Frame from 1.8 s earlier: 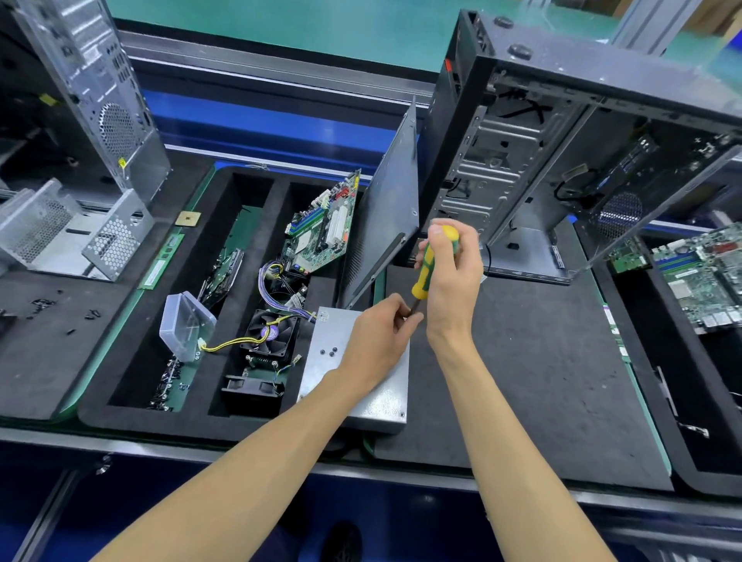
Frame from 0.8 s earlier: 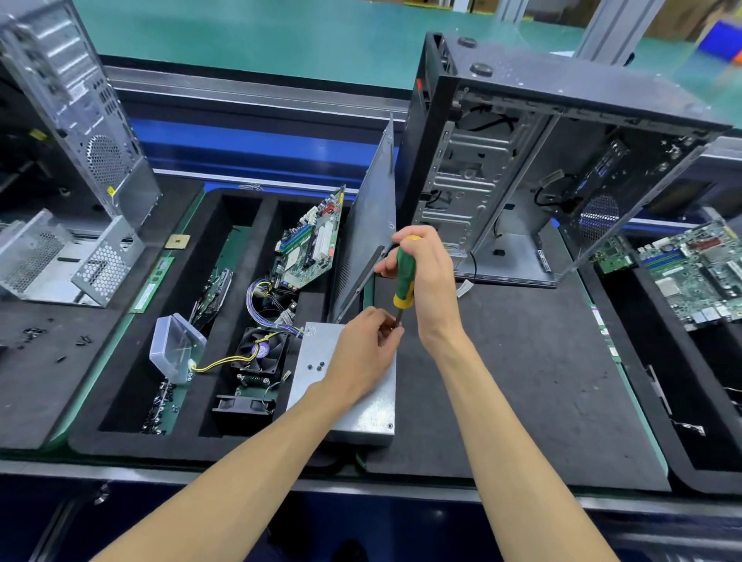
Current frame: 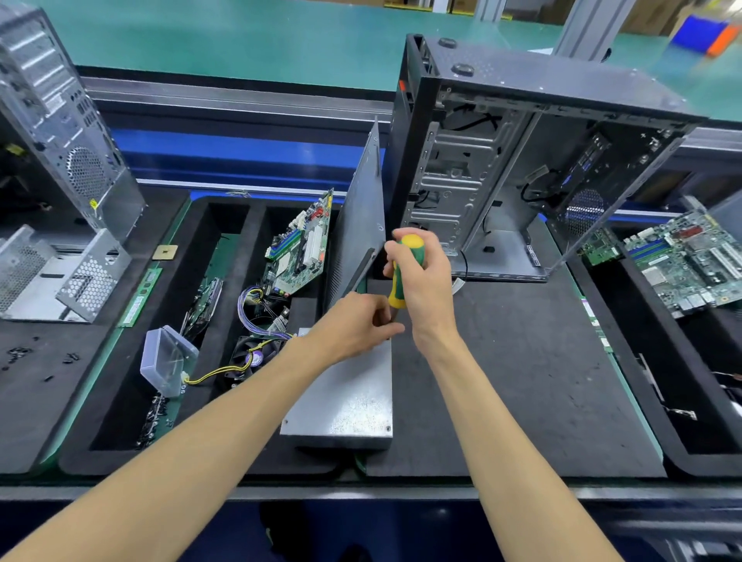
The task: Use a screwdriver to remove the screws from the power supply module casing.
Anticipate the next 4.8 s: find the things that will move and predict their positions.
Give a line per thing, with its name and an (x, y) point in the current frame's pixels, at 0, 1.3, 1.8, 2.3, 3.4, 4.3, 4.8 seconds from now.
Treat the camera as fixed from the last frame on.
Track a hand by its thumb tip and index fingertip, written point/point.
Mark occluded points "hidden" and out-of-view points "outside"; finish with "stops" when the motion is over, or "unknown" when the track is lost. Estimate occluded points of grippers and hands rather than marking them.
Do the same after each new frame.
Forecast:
green and yellow screwdriver: (399, 286) (395, 282) (404, 280) (420, 284) (371, 366) (361, 369) (361, 370)
left hand: (399, 325)/(381, 329) (395, 324)/(382, 330) (399, 323)/(385, 328) (386, 337)/(387, 334) (295, 364)/(312, 368) (309, 371)/(317, 361) (306, 367)/(320, 372)
right hand: (387, 244)/(393, 238) (392, 238)/(383, 247) (408, 237)/(391, 245) (444, 236)/(415, 243) (392, 303)/(369, 320) (385, 310)/(361, 329) (385, 310)/(361, 329)

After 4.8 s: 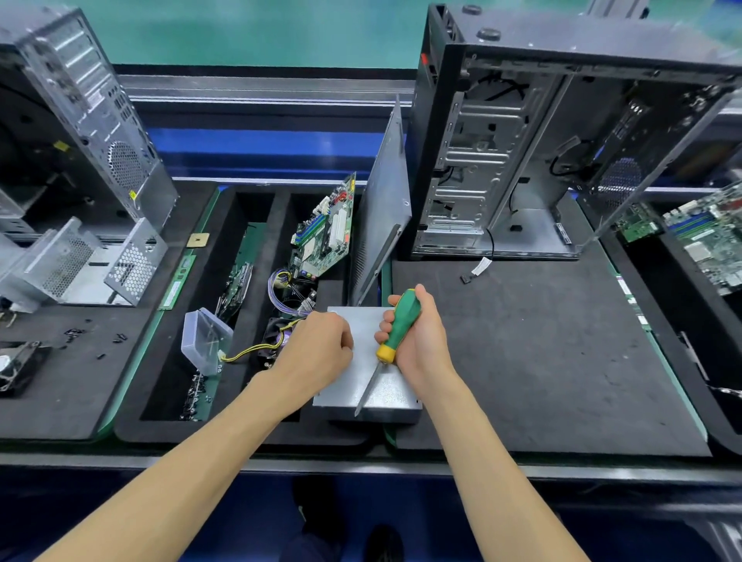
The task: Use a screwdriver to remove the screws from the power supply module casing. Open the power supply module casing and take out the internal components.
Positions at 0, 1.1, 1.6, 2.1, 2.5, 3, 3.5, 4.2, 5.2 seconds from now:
green and yellow screwdriver: (390, 345) (395, 348) (453, 342) (540, 361) (506, 308) (470, 273) (473, 265) (426, 338) (426, 363)
bunch of small black screws: hidden hidden (374, 335) hidden hidden hidden hidden hidden (426, 305)
left hand: (336, 343)/(349, 348) (335, 346)/(340, 352) (374, 339)/(378, 345) (466, 326)/(470, 332) (442, 302)/(447, 306) (425, 297)/(429, 299) (425, 286)/(436, 295) (360, 320)/(364, 313) (407, 361)/(365, 305)
right hand: (412, 287)/(388, 305) (412, 287)/(387, 304) (459, 284)/(435, 299) (503, 309)/(482, 331) (470, 285)/(454, 306) (446, 277)/(442, 293) (474, 252)/(454, 271) (436, 309)/(439, 312) (407, 331)/(411, 369)

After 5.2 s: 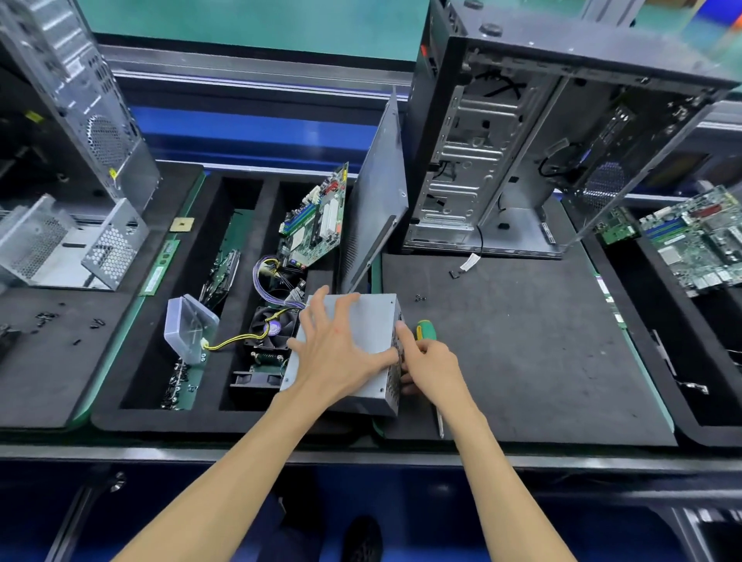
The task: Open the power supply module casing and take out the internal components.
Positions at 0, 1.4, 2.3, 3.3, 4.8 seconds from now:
U-shaped metal power supply cover: (345, 351) (320, 355) (316, 356) (306, 353) (323, 332)
power supply body with vent grille and circuit board: (354, 363) (353, 340) (352, 342) (349, 346) (376, 346)
left hand: (400, 352)/(357, 296) (329, 327)/(323, 324) (326, 331)/(329, 321) (309, 341)/(312, 323) (331, 310)/(325, 326)
right hand: (399, 323)/(401, 361) (342, 307)/(358, 294) (343, 310)/(356, 296) (341, 315)/(350, 299) (362, 314)/(418, 284)

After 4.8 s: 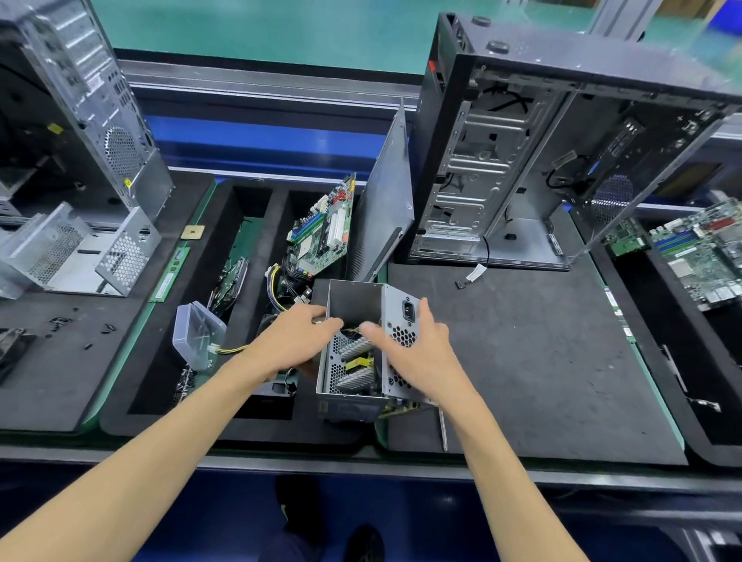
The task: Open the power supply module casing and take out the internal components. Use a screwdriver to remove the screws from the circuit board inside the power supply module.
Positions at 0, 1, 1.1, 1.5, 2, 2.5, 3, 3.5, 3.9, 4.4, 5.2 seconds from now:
green and yellow screwdriver: (442, 423) (442, 423) (442, 423) (442, 423) (442, 423) (442, 423) (442, 423) (442, 423) (442, 423) (438, 374) (410, 384)
U-shaped metal power supply cover: (328, 342) (281, 301) (288, 306) (318, 313) (356, 299) (387, 291) (423, 300) (508, 321) (514, 338) stops
power supply body with vent grille and circuit board: (380, 357) (346, 376) (350, 377) (345, 389) (349, 381) (349, 381) (349, 381) (349, 381) (349, 381) (349, 381) (351, 371)
left hand: (336, 320)/(330, 337) (249, 281)/(253, 290) (256, 292)/(263, 300) (288, 289)/(291, 301) (328, 277)/(327, 290) (364, 272)/(372, 278) (398, 286)/(404, 298) (432, 314)/(445, 315) (427, 311)/(444, 316) (368, 302)/(398, 304) (406, 351)/(336, 325)
right hand: (367, 325)/(423, 296) (369, 353)/(394, 329) (370, 352)/(396, 329) (379, 344)/(380, 329) (410, 298)/(408, 285) (427, 343)/(432, 317) (460, 364)/(431, 345) (535, 373)/(513, 359) (547, 385)/(515, 367) (433, 344)/(440, 326) (401, 350)/(398, 353)

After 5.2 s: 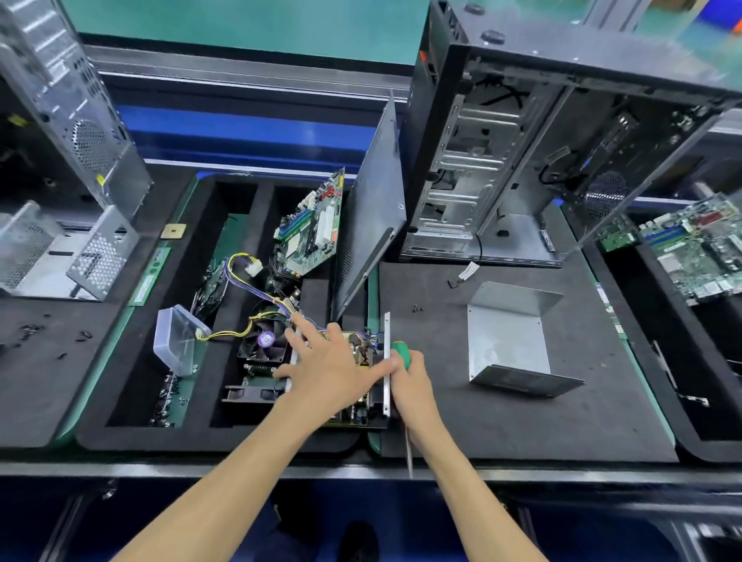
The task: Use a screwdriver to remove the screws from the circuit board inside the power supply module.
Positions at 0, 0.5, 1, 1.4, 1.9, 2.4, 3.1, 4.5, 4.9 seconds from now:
green and yellow screwdriver: (403, 388) (399, 410) (391, 478) (404, 485) hidden hidden hidden (427, 344) (463, 307)
power supply body with vent grille and circuit board: (342, 377) (341, 377) (362, 357) (369, 365) (344, 323) (283, 277) (311, 281) (385, 357) (385, 356)
left hand: (399, 355)/(326, 328) (400, 363)/(331, 326) (354, 338)/(341, 331) (358, 350)/(352, 346) (333, 309)/(321, 285) (256, 261)/(263, 240) (268, 260)/(318, 267) (374, 339)/(383, 348) (370, 331)/(383, 341)
right hand: (393, 353)/(391, 356) (394, 357)/(389, 371) (391, 332)/(370, 337) (398, 333)/(387, 341) (377, 288)/(337, 295) (343, 245)/(298, 255) (368, 259)/(357, 269) (420, 335)/(413, 338) (459, 308)/(448, 318)

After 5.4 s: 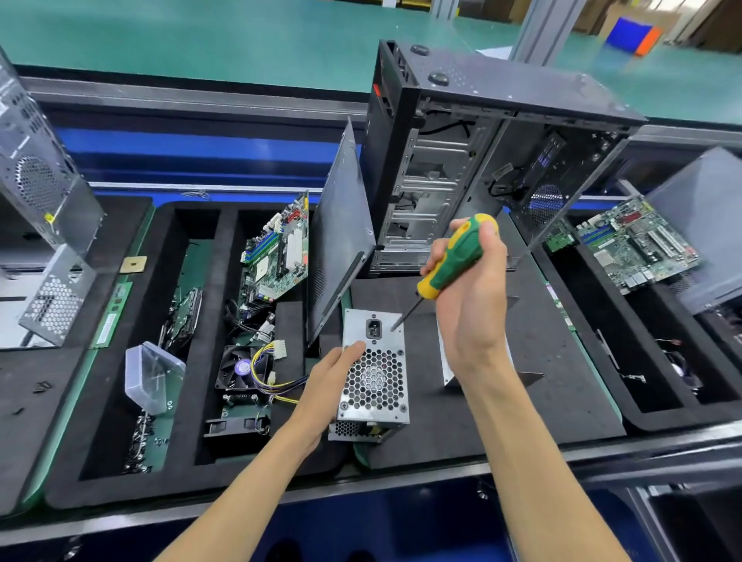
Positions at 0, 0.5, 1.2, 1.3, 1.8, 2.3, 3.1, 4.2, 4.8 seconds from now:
green and yellow screwdriver: (438, 277) (412, 269) (409, 266) (400, 265) (386, 270) (390, 278) (391, 267) (376, 267) (381, 273)
left hand: (365, 342)/(372, 347) (362, 344)/(369, 346) (363, 345)/(372, 350) (363, 345)/(372, 349) (362, 345)/(365, 357) (361, 344)/(364, 362) (363, 347)/(338, 326) (366, 328)/(368, 310) (371, 331)/(367, 310)
right hand: (481, 225)/(451, 233) (449, 219)/(417, 237) (439, 218)/(408, 237) (423, 214)/(396, 235) (381, 204)/(401, 242) (387, 249)/(392, 243) (403, 202)/(390, 214) (396, 202)/(383, 208) (404, 206)/(398, 222)

